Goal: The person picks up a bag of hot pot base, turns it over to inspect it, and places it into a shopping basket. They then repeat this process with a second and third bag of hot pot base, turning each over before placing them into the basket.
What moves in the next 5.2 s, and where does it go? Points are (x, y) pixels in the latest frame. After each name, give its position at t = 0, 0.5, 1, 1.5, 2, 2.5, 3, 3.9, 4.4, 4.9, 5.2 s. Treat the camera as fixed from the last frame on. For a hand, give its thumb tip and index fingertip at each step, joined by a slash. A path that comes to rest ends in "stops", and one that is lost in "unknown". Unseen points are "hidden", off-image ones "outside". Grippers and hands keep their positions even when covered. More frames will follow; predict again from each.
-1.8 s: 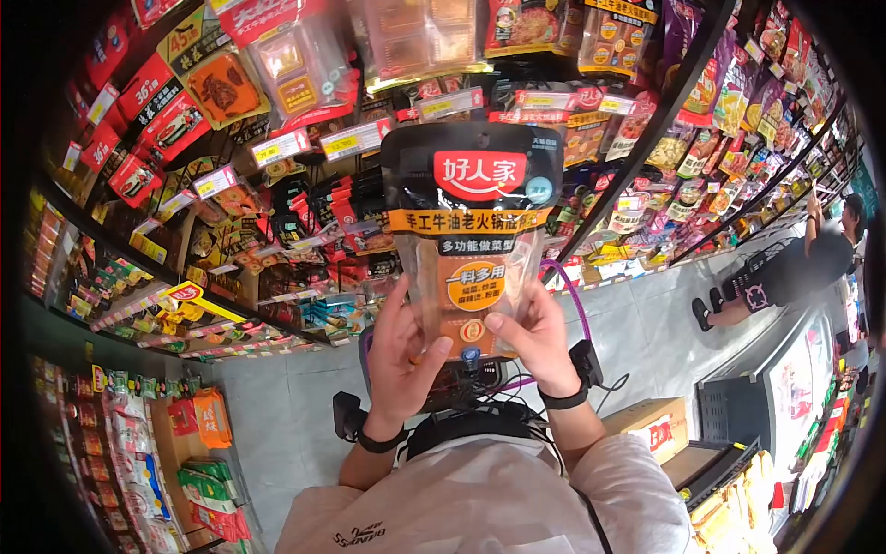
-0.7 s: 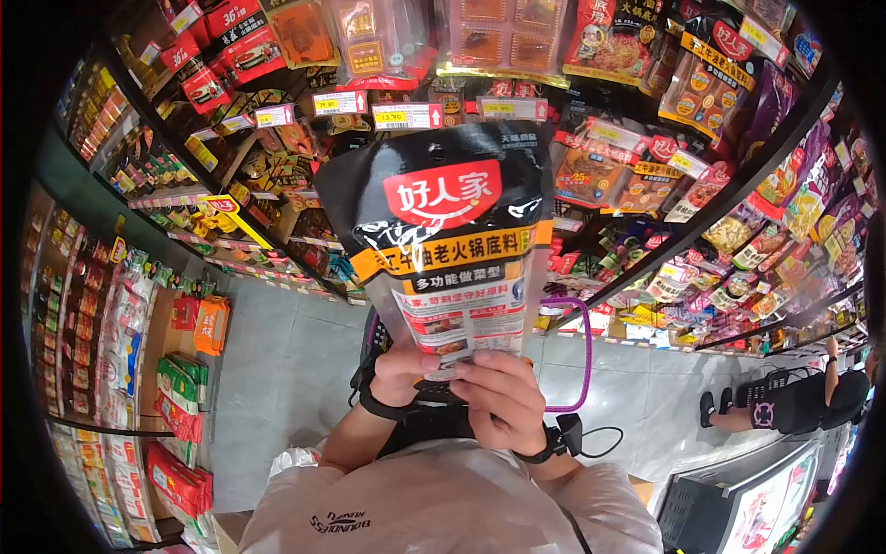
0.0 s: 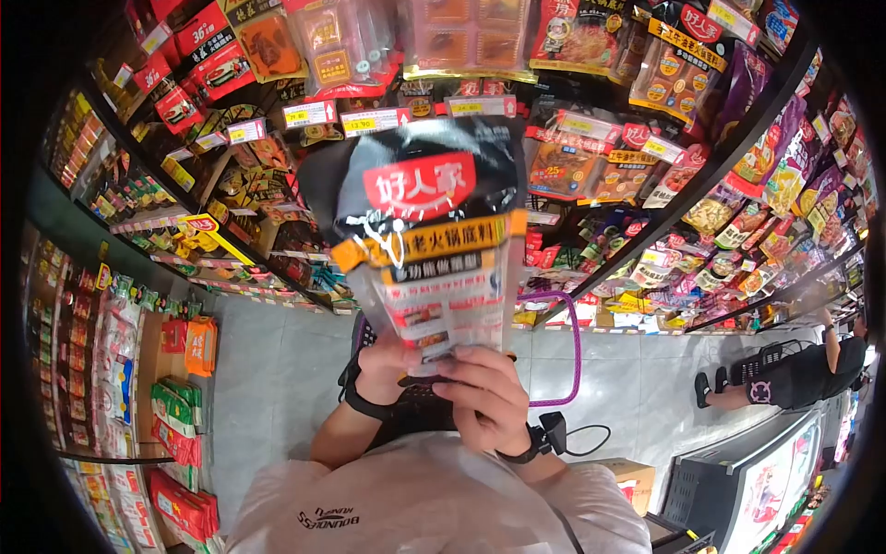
black and orange hot pot base bag: (429, 247) (367, 225) (339, 236) (379, 283) (418, 369) (419, 348) (441, 337) (419, 340) (419, 340) hidden hidden
left hand: (407, 360)/(444, 294) (341, 276)/(372, 244) (317, 282)/(350, 243) (371, 307)/(387, 290) (406, 380)/(415, 360) (396, 396)/(397, 392) (383, 407)/(387, 409) (364, 341)/(371, 344) (331, 338)/(342, 340) (320, 345)/(329, 346) (320, 341)/(329, 342)
right hand: (466, 392)/(444, 386) (444, 371)/(430, 354) (423, 375)/(405, 355) (444, 354)/(436, 335) (432, 373)/(418, 349) (428, 356)/(426, 352) (429, 343)/(430, 343) (409, 182)/(402, 178) (442, 135)/(429, 128) (444, 135)/(429, 129) (420, 145)/(415, 138)

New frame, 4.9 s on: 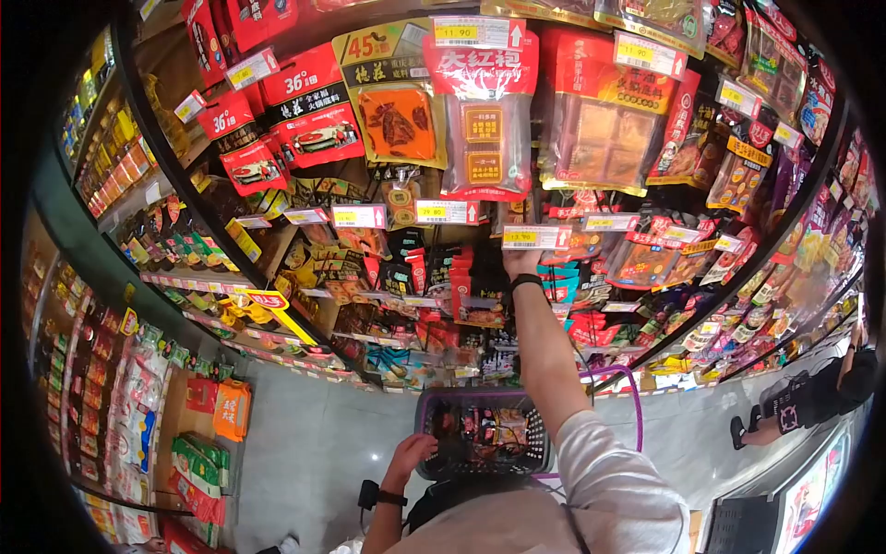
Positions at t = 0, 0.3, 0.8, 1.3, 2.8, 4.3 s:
black and orange hot pot base bag: (514, 222) (513, 226) (519, 288) (532, 346) (571, 353) (560, 366)
left hand: (424, 437)/(431, 438) (424, 434)/(432, 434) (445, 419)/(453, 420) (510, 398)/(516, 387) (560, 407)/(548, 372) (553, 421)/(540, 389)
right hand: (542, 232)/(525, 224) (521, 242)/(514, 233) (529, 322)/(521, 309) (558, 385)/(559, 374) (587, 430)/(592, 400) (579, 436)/(581, 408)

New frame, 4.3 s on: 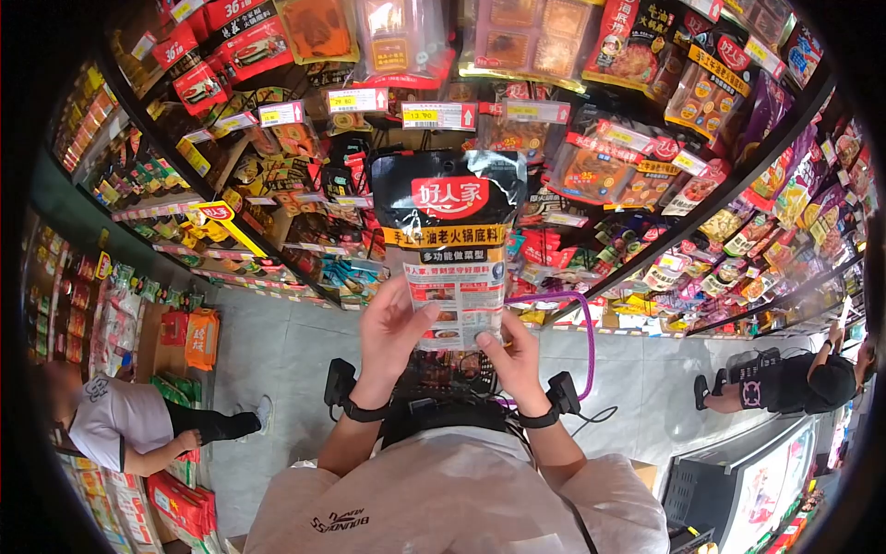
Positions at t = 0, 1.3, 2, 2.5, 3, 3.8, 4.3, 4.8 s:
black and orange hot pot base bag: (451, 249) (452, 279) (453, 276) (454, 276) (498, 257) (477, 290) (475, 280) (438, 220)
left hand: (434, 310)/(421, 270) (402, 286)/(438, 266) unknown
right hand: (478, 339)/(484, 306) (496, 358)/(488, 345) (497, 357)/(487, 346) (483, 371)/(482, 338) (492, 355)/(509, 326) (508, 383)/(500, 343) (507, 374)/(499, 339) (458, 363)/(479, 314)

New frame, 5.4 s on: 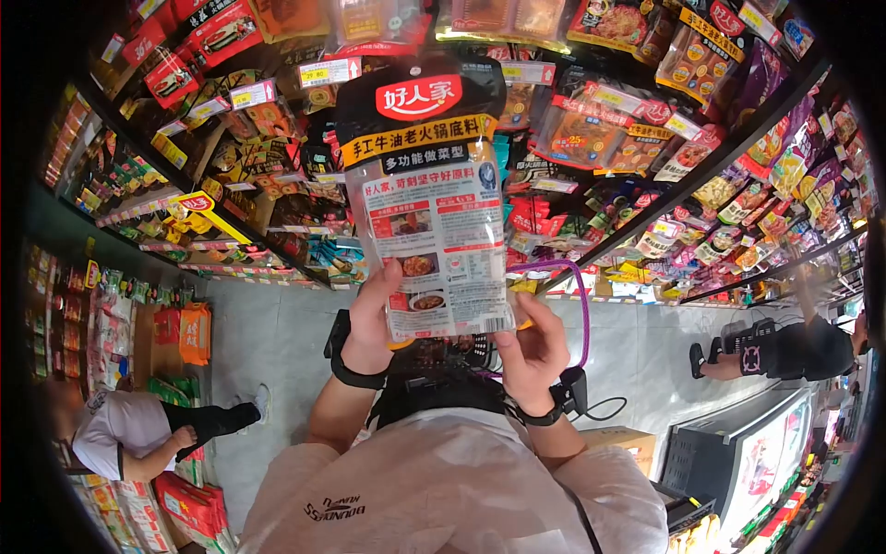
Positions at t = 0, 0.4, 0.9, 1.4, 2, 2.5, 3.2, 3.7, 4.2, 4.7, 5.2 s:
black and orange hot pot base bag: (426, 205) (427, 208) (431, 211) (432, 221) (453, 324) (460, 341) (447, 330) (453, 313) (468, 323) stops
left hand: (381, 262)/(416, 233) (379, 266)/(417, 233) (382, 276)/(421, 243) (401, 282)/(424, 247) (445, 341)/(443, 324) (394, 376)/(393, 371) (393, 368)/(394, 373) (407, 368)/(407, 374) (398, 360)/(400, 367) (440, 346)/(442, 351) (429, 345)/(435, 349)
right hand: (493, 335)/(521, 297) (490, 339)/(515, 302) (495, 346)/(521, 312) (498, 349)/(520, 317) (478, 328)/(478, 292) (472, 338)/(468, 322) (451, 315)/(452, 309) (445, 301)/(447, 301) (427, 302)/(425, 303) (474, 277)/(470, 279) (507, 257)/(501, 257)

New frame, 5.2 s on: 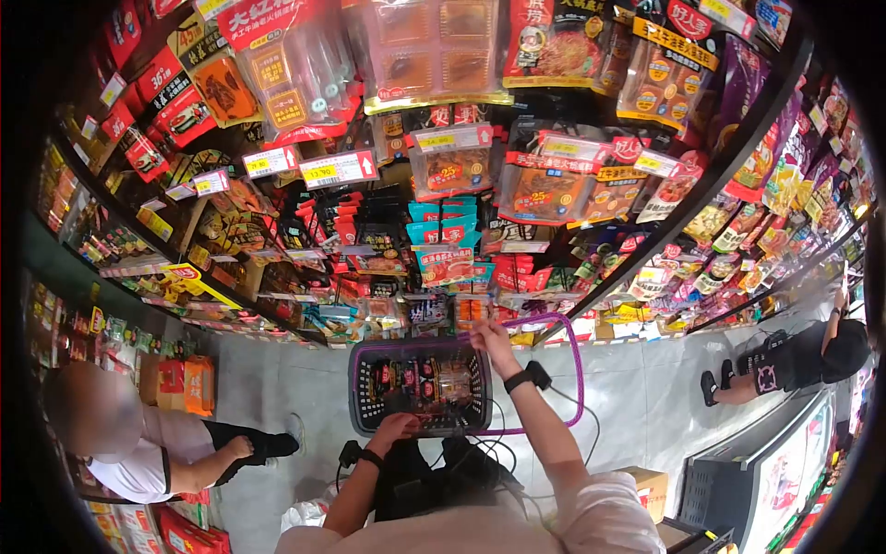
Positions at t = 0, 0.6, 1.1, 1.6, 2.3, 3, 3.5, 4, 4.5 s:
black and red hot pot base bag: (451, 158) (451, 158) (451, 158) (451, 158) (451, 158) (453, 163) (461, 164) (469, 169) (464, 194)
shopping basket with purple handle: (419, 386) (419, 386) (442, 382) (449, 387) (505, 384) (545, 383) (538, 384) (505, 381) (489, 385)
left hand: (408, 415)/(415, 418) (405, 409)/(412, 415) (402, 416)/(408, 422) (426, 406)/(431, 412) (420, 221)/(409, 203) (439, 172)/(433, 167) (456, 175)/(445, 169) (453, 181)/(442, 175) (442, 220)/(429, 202)
right hand: (480, 325)/(475, 326) (484, 321)/(481, 322) (580, 363)/(594, 362) (582, 399)/(583, 412) (612, 399)/(638, 390) (568, 400)/(574, 399) (601, 393)/(599, 402) (633, 380)/(636, 384) (626, 386)/(634, 386)

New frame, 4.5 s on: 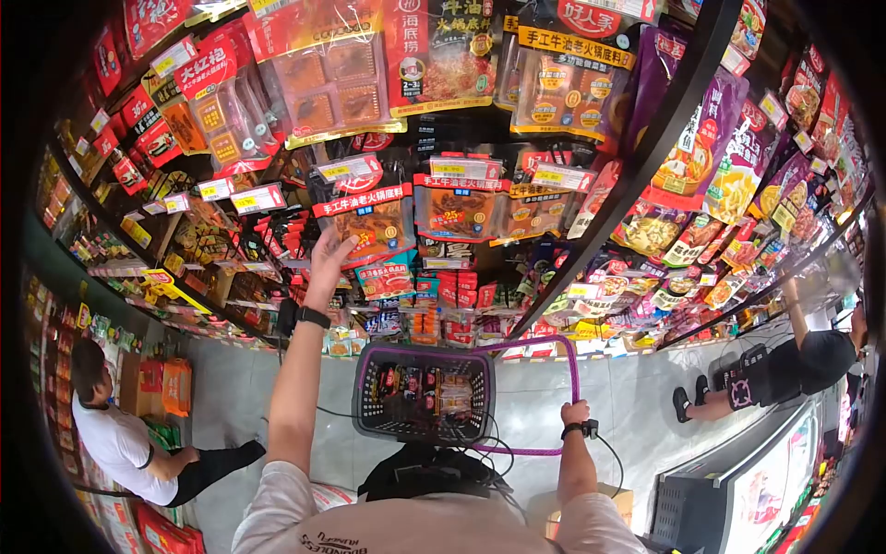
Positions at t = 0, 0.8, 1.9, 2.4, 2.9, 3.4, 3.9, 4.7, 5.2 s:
black and red hot pot base bag: (365, 216) (383, 313) (342, 318) (322, 325) (319, 333) (318, 336) (323, 335) (333, 291) (325, 243)
shopping basket with purple handle: (424, 395) (302, 414) stops
left hand: (352, 239)/(346, 223) (356, 335)/(362, 329) (336, 362)/(324, 310) (298, 349)/(321, 335) (280, 358)/(296, 340) (278, 354)/(288, 334) (286, 350)/(298, 336) (274, 300)/(297, 277) (295, 340)/(278, 275)
right hand: (570, 403)/(579, 403) (411, 371)/(412, 353) (362, 385)/(364, 352) (353, 408)/(365, 360) (362, 407)/(403, 367) (362, 411)/(395, 369) (363, 405)/(397, 370) (395, 376)/(427, 318) (386, 341)/(438, 276)

